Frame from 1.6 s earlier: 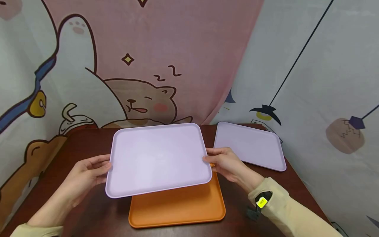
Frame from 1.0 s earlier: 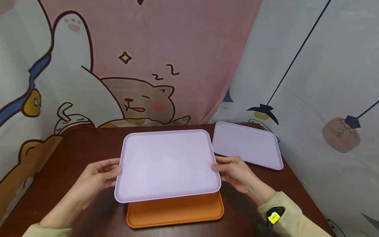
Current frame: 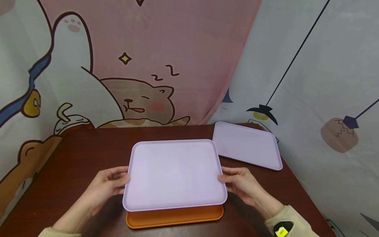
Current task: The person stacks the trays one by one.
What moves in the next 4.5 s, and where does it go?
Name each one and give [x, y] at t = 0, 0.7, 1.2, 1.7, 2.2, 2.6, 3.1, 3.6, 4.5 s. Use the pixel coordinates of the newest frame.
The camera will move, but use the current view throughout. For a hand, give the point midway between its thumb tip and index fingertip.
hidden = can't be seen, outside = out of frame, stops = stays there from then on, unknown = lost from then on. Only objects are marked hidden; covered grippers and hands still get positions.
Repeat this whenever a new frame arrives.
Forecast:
lavender plastic tray: [175, 173] [175, 176] [175, 179] [175, 181] [174, 184] [174, 186] stops
left hand: [134, 173] [135, 176] [135, 178] [135, 181] [136, 184] [136, 186] [136, 188] stops
right hand: [222, 172] [222, 174] [221, 177] [221, 180] [220, 184] [219, 185] stops

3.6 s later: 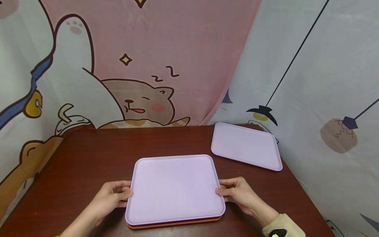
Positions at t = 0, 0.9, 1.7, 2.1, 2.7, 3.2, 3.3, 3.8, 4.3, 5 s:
left hand: [136, 189] [136, 190] [134, 190] [135, 190] [136, 190] [136, 191] [136, 191] [136, 192] [134, 186] [153, 169]
right hand: [219, 187] [219, 188] [218, 188] [219, 188] [219, 188] [220, 189] [220, 189] [220, 191] [223, 189] [240, 179]

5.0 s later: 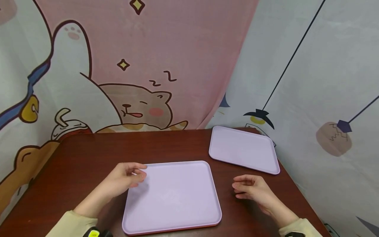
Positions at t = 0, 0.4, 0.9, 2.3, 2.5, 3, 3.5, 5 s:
left hand: [151, 173] [167, 165] [179, 157] [209, 150] [210, 151] [212, 151] [214, 152] [214, 149]
right hand: [238, 183] [251, 172] [269, 166] [285, 167] [284, 167] [284, 168] [284, 169] [286, 171]

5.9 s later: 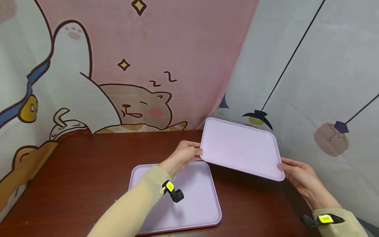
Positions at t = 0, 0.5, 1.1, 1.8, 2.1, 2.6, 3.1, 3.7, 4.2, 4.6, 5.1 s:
lavender plastic tray: [241, 147] [238, 150] [226, 153] [205, 161] [197, 167] [186, 174] [180, 177] [174, 181] [171, 186] [171, 187] [171, 189]
left hand: [208, 149] [201, 153] [188, 157] [165, 159] [155, 164] [143, 171] [137, 175] [130, 178] [127, 183] [127, 185] [129, 187]
right hand: [282, 162] [280, 160] [269, 161] [251, 162] [243, 166] [233, 170] [228, 173] [225, 176] [221, 179] [221, 182] [220, 186]

